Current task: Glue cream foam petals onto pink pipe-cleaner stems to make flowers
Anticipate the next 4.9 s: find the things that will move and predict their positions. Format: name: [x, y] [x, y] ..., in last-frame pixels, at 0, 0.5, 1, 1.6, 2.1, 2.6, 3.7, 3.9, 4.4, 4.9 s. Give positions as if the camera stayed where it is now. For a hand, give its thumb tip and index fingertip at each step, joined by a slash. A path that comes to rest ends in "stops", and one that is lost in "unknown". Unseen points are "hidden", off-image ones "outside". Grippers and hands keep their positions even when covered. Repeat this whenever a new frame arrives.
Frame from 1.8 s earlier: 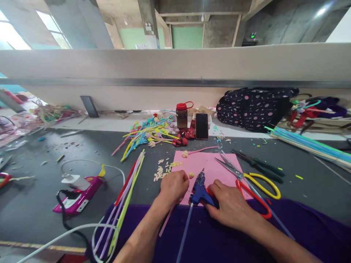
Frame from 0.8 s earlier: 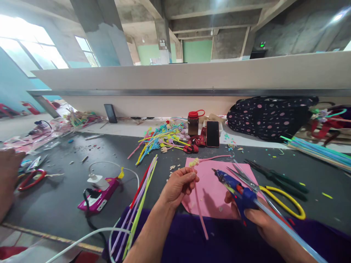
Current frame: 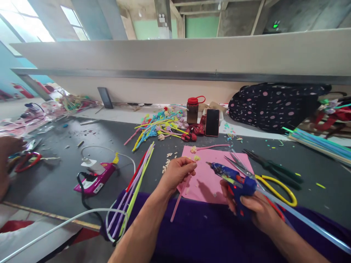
blue hot glue gun: [237, 183] [238, 183] [238, 186] [240, 182] [237, 188] [235, 188] [231, 188] stops
pink pipe-cleaner stem with cream flower: [182, 191] [185, 196] [188, 200] [189, 196] [193, 194] [196, 196] [199, 198] stops
left hand: [198, 165]/[194, 169] [200, 169]/[197, 173] [202, 173]/[201, 177] [202, 167]/[198, 171] [198, 164]/[200, 173] [201, 164]/[202, 175] [204, 166]/[203, 173] stops
right hand: [240, 196]/[224, 195] [238, 192]/[222, 187] [238, 196]/[224, 202] [242, 194]/[223, 191] [236, 207]/[223, 196] [236, 205]/[226, 207] [230, 202]/[222, 201] stops

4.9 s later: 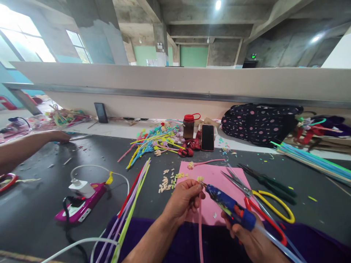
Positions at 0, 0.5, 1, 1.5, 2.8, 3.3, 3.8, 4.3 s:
blue hot glue gun: [231, 207] [232, 207] [232, 206] [231, 206] [231, 208] [225, 201] [212, 208] [207, 213]
pink pipe-cleaner stem with cream flower: [200, 220] [200, 220] [200, 219] [200, 219] [199, 220] [184, 215] [168, 209] [171, 211]
left hand: [203, 184]/[201, 192] [203, 184]/[201, 192] [203, 184]/[201, 193] [203, 185]/[201, 193] [203, 185]/[201, 193] [190, 176]/[190, 186] [170, 170]/[170, 172] [177, 173]/[178, 180]
right hand: [233, 225]/[225, 222] [233, 224]/[225, 224] [233, 224]/[224, 219] [233, 224]/[224, 219] [236, 229]/[228, 227] [225, 216]/[225, 212] [218, 221]/[221, 212] [191, 215]/[193, 219]

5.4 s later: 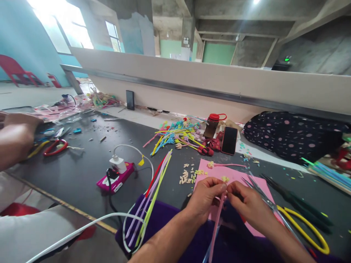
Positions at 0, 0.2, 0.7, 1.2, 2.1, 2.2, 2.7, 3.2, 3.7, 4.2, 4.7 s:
pink pipe-cleaner stem with cream flower: [218, 219] [221, 220] [219, 219] [217, 219] [215, 218] [215, 219] [212, 218] stops
left hand: [228, 186]/[224, 189] [229, 188]/[225, 191] [229, 188]/[225, 188] [231, 188]/[226, 188] [230, 186]/[226, 187] [229, 185]/[225, 186] [226, 182]/[221, 182] [226, 183]/[221, 185] stops
right hand: [228, 193]/[231, 200] [229, 193]/[232, 201] [230, 192]/[230, 195] [230, 191]/[232, 194] [228, 192]/[231, 195] [228, 193]/[231, 195] [230, 184]/[228, 187] [227, 189]/[225, 190] [228, 191]/[228, 192] [228, 188]/[226, 190] [229, 190]/[225, 191]

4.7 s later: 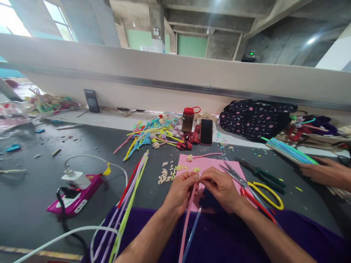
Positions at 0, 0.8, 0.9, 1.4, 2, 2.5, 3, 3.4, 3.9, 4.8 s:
pink pipe-cleaner stem with cream flower: [188, 214] [178, 217] [176, 217] [175, 216] [174, 217] [173, 218] [174, 216] [173, 213] [189, 208] [184, 223]
left hand: [200, 177]/[198, 179] [204, 185]/[204, 194] [205, 185]/[206, 195] [206, 187]/[204, 197] [206, 189]/[205, 197] [206, 190]/[204, 198] [206, 188]/[205, 196] [205, 186]/[206, 192] [200, 177]/[202, 181] [210, 189]/[212, 196]
right hand: [203, 182]/[199, 183] [213, 179]/[210, 181] [213, 180]/[211, 183] [212, 182]/[209, 185] [212, 183]/[210, 185] [211, 183]/[210, 186] [215, 182]/[212, 179] [216, 180]/[213, 179] [214, 174]/[213, 174] [211, 184]/[208, 184]

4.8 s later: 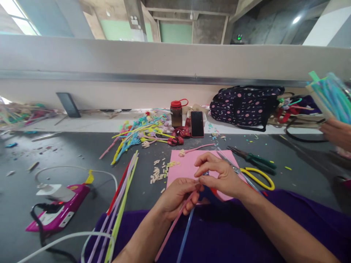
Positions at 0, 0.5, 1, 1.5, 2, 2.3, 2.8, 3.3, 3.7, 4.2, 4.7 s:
pink pipe-cleaner stem with cream flower: [175, 221] [175, 221] [175, 219] [174, 220] [174, 220] [174, 220] [182, 206] [185, 209] [185, 208] [169, 209] [175, 207]
left hand: [201, 183]/[204, 190] [201, 185]/[204, 191] [199, 183]/[203, 189] [199, 183]/[202, 189] [199, 184]/[203, 190] [199, 183]/[202, 189] [187, 173]/[192, 173] [193, 180]/[196, 174] [193, 179]/[195, 173] [183, 171]/[182, 175] [185, 170]/[185, 176]
right hand: [200, 178]/[197, 179] [200, 177]/[199, 181] [205, 171]/[197, 170] [202, 177]/[194, 180] [201, 177]/[195, 181] [201, 177]/[194, 180] [197, 173]/[196, 179] [187, 187]/[189, 196] [188, 187]/[189, 196] [202, 179]/[202, 183] [209, 201]/[213, 193]

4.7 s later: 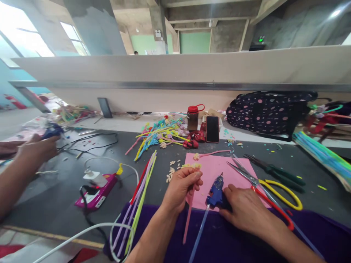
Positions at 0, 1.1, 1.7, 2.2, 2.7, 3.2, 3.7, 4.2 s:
blue hot glue gun: [217, 193] [228, 186] [224, 185] [225, 185] [223, 185] [221, 186] [222, 186] [223, 189]
pink pipe-cleaner stem with cream flower: [190, 206] [198, 208] stops
right hand: [222, 207]/[227, 200] [235, 203]/[221, 204] [232, 200]/[221, 205] [231, 200]/[228, 215] [230, 200]/[229, 215] [229, 199]/[223, 208] [228, 200]/[228, 215] [229, 204]/[230, 219]

